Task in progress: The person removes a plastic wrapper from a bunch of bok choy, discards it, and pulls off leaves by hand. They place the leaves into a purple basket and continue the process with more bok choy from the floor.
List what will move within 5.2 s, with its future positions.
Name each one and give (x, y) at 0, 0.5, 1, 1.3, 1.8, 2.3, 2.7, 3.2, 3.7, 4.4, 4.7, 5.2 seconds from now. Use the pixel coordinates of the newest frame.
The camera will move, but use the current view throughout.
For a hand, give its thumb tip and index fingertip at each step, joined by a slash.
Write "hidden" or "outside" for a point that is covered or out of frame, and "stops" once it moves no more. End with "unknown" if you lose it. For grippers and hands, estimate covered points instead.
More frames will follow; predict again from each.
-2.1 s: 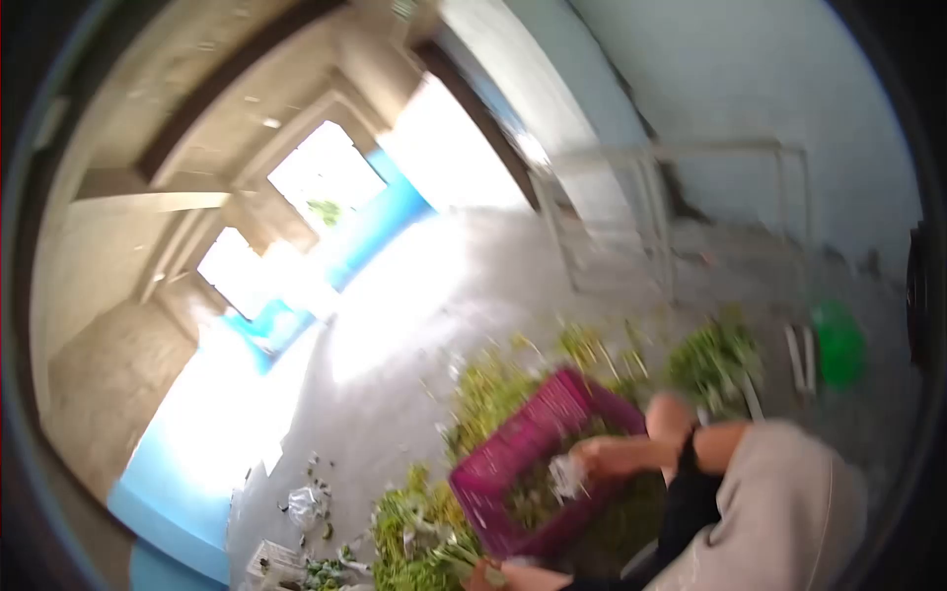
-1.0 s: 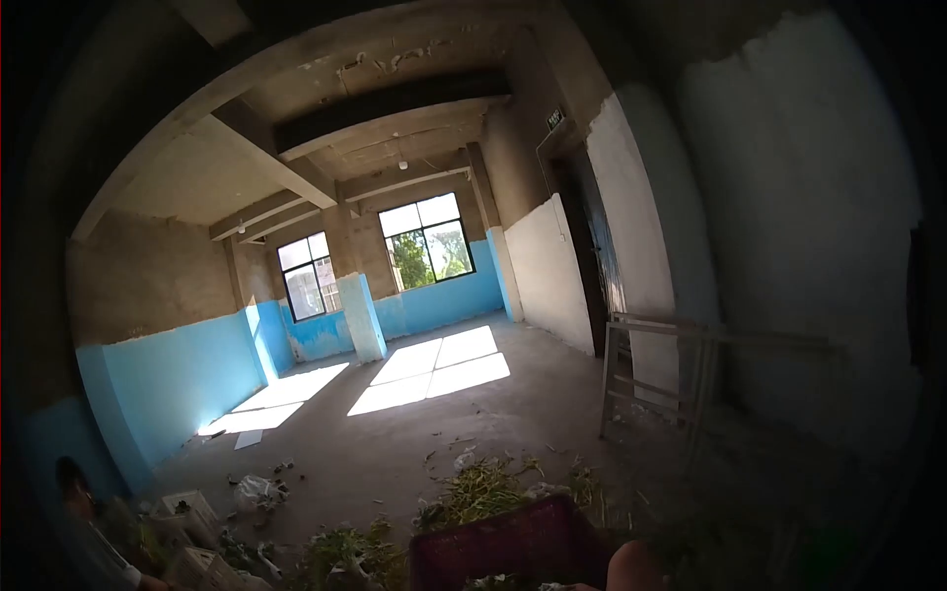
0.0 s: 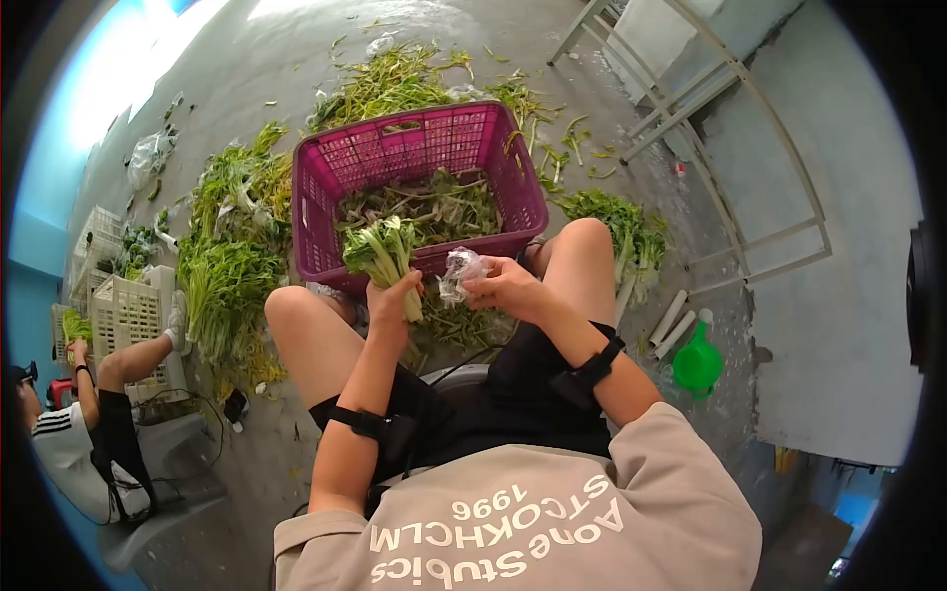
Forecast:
bunch of bok choy: (386, 259) (393, 249) (404, 257) (394, 258) (384, 256) (357, 258) (396, 255) (395, 257) (386, 256) (406, 257) (409, 257) (398, 253)
clear plastic wrapper: (462, 273) (448, 268) (440, 282) (429, 288) (439, 265) (475, 253) (429, 283) (448, 274) (452, 289) (452, 293) (460, 299) (447, 288)
left hand: (422, 274)/(413, 266) (429, 271)/(420, 259) (433, 279)/(427, 264) (422, 277)/(417, 263) (407, 274)/(404, 261) (383, 271)/(377, 264) (413, 279)/(411, 259) (420, 275)/(416, 263) (416, 275)/(412, 268) (432, 277)/(430, 265) (441, 285)/(435, 269) (429, 271)/(421, 261)
right hand: (465, 282)/(464, 279) (476, 270)/(465, 248) (450, 284)/(456, 278) (467, 256)/(463, 263) (485, 238)/(481, 242) (505, 233)/(501, 235) (448, 274)/(439, 269) (471, 250)/(468, 250) (463, 264)/(453, 259) (450, 275)/(447, 258) (446, 278)/(444, 263) (450, 281)/(454, 285)

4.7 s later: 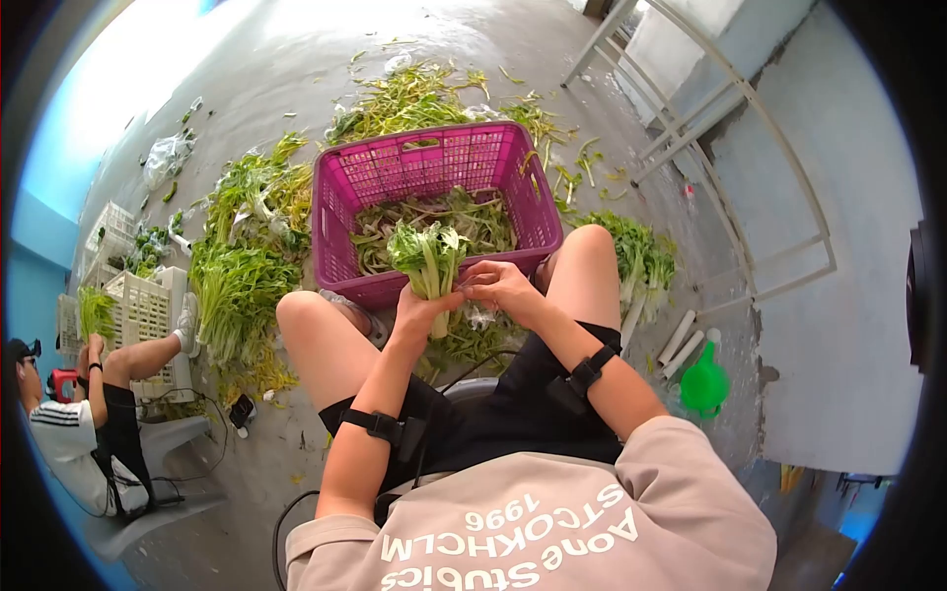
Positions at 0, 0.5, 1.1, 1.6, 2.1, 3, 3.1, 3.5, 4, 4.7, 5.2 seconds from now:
bunch of bok choy: (429, 267) (418, 263) (409, 266) (378, 271) (396, 258) (392, 254) (398, 259) (435, 285) (442, 273) (394, 278) (424, 273)
clear plastic wrapper: (476, 310) (464, 300) (460, 274) (462, 325) (517, 336) (489, 302) (494, 298) (492, 315) (495, 296) (480, 274) (464, 285)
left hand: (460, 295)/(454, 281) (448, 282)/(441, 272) (443, 279)/(435, 274) (413, 274)/(400, 272) (422, 266)/(409, 266) (420, 266)/(409, 260) (422, 273)/(415, 266) (456, 308)/(456, 287) (470, 299)/(464, 285) (429, 283)/(419, 278) (455, 287)/(446, 280)
right hand: (465, 289)/(462, 276) (469, 292)/(472, 296) (482, 261)/(479, 263) (492, 332)/(487, 315) (531, 319)/(531, 321) (499, 298)/(491, 290) (504, 288)/(489, 270) (508, 302)/(501, 275) (509, 276)/(510, 261) (504, 280)/(504, 262) (482, 303)/(478, 284)

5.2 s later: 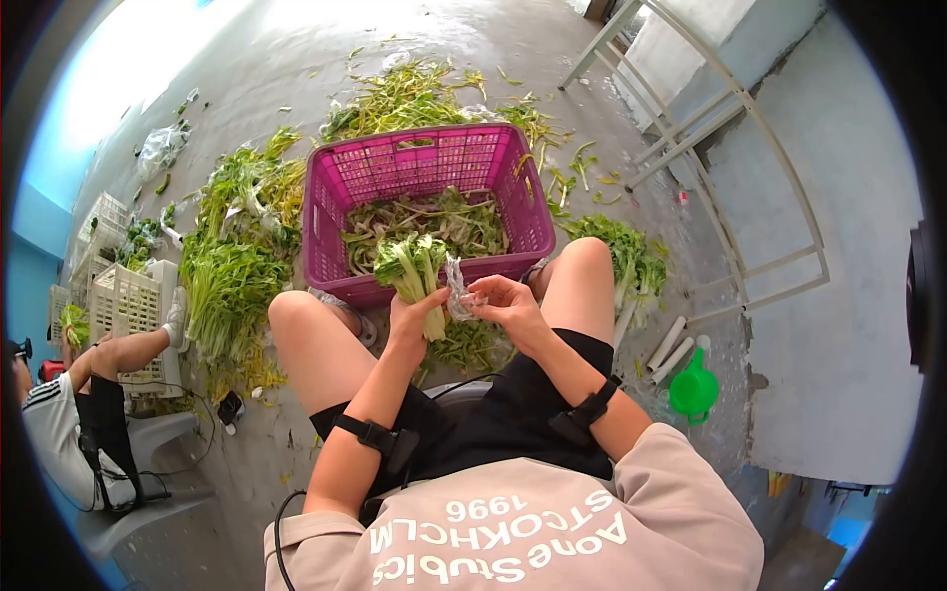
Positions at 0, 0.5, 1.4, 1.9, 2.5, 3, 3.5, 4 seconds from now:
bunch of bok choy: (417, 276) (421, 272) (412, 270) (390, 267) (393, 269) (401, 269) stops
clear plastic wrapper: (457, 290) (473, 295) (444, 316) (459, 282) (459, 312) (462, 307) (472, 327) (468, 305)
left hand: (448, 291)/(439, 283) (451, 296)/(443, 283) (442, 291)/(435, 278) (415, 286)/(408, 270) (419, 294)/(411, 273) (423, 297)/(419, 274) stops
right hand: (474, 308)/(471, 289) (475, 292)/(475, 295) (456, 307)/(457, 318) (512, 274)/(504, 277) (499, 274)/(483, 286) (482, 287)/(479, 292) (487, 307)/(465, 296) (511, 274)/(509, 266)

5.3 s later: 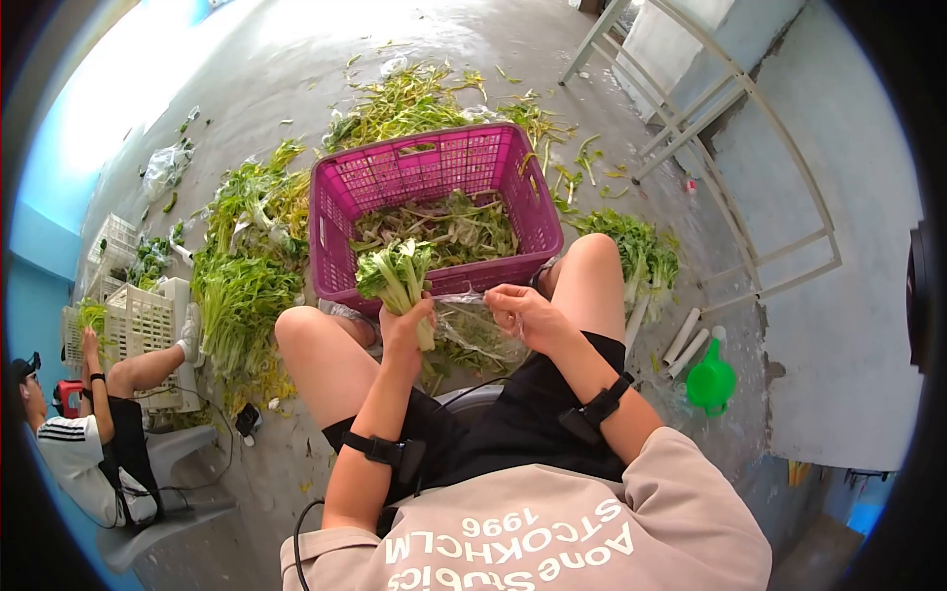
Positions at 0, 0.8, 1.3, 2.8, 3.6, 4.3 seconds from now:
bunch of bok choy: (401, 282) (428, 295) (447, 298) (451, 290) (479, 286) (482, 287)
clear plastic wrapper: (475, 329) (484, 346) (469, 348) (473, 343) (492, 338) (488, 334)
left hand: (431, 300)/(423, 287) (454, 304)/(450, 301) (454, 294)/(466, 301) (465, 305)/(468, 293) (453, 291)/(456, 286) (470, 315)/(470, 314)
right hand: (492, 291)/(489, 299) (496, 293)/(488, 298) (465, 320)/(474, 313) (460, 331)/(458, 314) (481, 305)/(475, 299) (484, 291)/(473, 296)

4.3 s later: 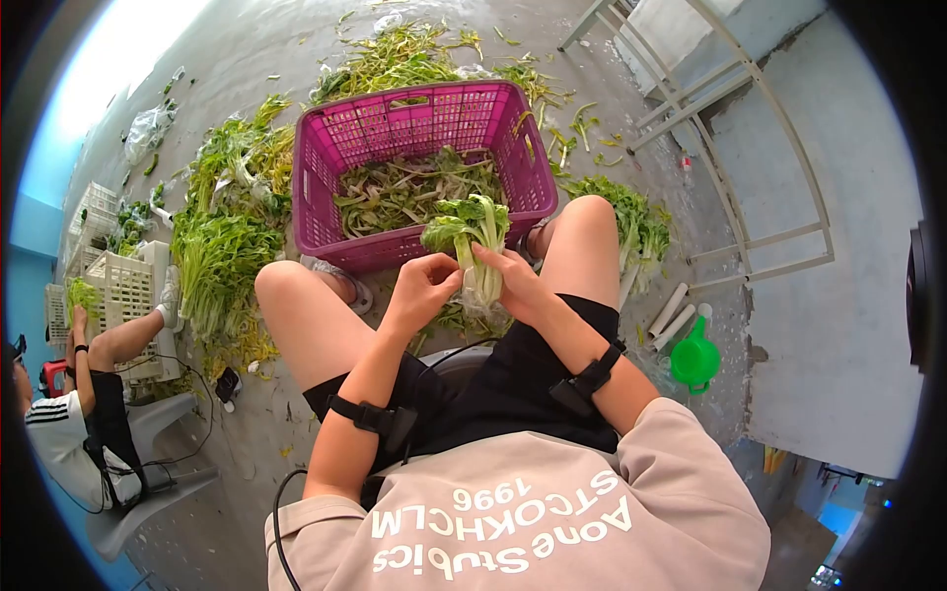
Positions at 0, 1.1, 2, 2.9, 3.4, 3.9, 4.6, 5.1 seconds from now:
bunch of bok choy: (475, 242) (483, 236) (500, 232) (513, 227) (517, 219) (497, 213) (502, 228) (507, 229)
clear plastic wrapper: (479, 293) (492, 288) (475, 281) (480, 270) (475, 267) (469, 269) (476, 272) (482, 275)
left hand: (461, 271)/(461, 271) (466, 265)/(469, 271) (473, 261)/(469, 261) (486, 314)/(498, 287) (468, 266)/(470, 288) (481, 280)/(485, 293) (468, 286)/(466, 281) (464, 285)/(471, 266)
right hand: (477, 247)/(465, 252) (480, 251)/(473, 249) (480, 248)/(478, 245) (490, 232)/(486, 237) (504, 221)/(492, 219) (481, 234)/(478, 220) (492, 235)/(481, 240) (496, 239)/(488, 243)

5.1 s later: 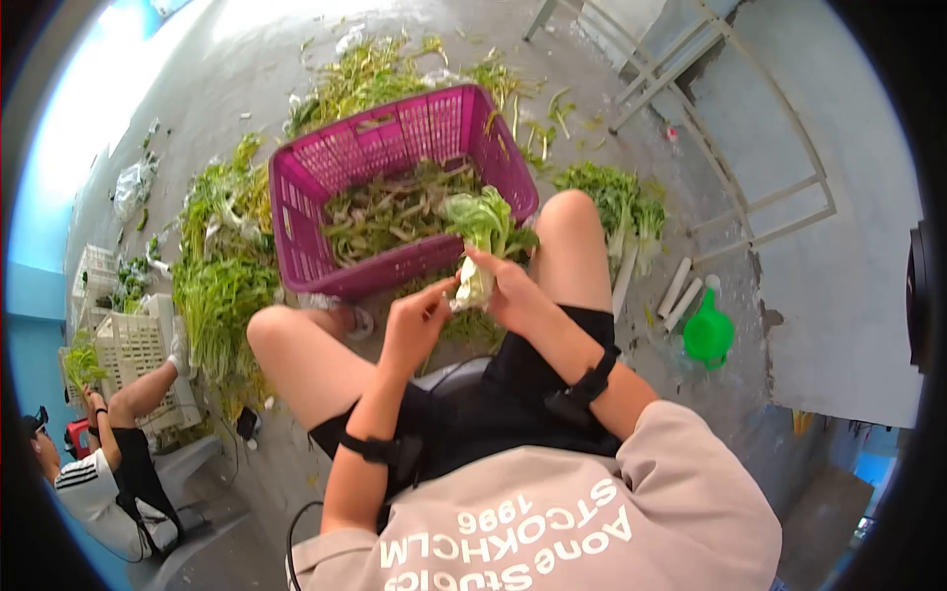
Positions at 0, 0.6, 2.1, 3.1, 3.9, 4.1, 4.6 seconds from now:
bunch of bok choy: (484, 239) (491, 231) (441, 248) (422, 240) (654, 221) (654, 221) hidden
clear plastic wrapper: (472, 287) (477, 278) hidden hidden (652, 252) (652, 252) hidden
left hand: (445, 306)/(450, 285) (450, 297)/(454, 289) (441, 294)/(435, 287) (420, 279)/(403, 303) (448, 279)/(444, 296) (445, 253)/(443, 267) (318, 156)/(325, 168)
right hand: (471, 254)/(465, 259) (480, 246)/(470, 248) (433, 306)/(432, 263) (439, 282)/(447, 243) (671, 249)/(680, 251) (666, 248)/(668, 247) (518, 118)/(515, 119)

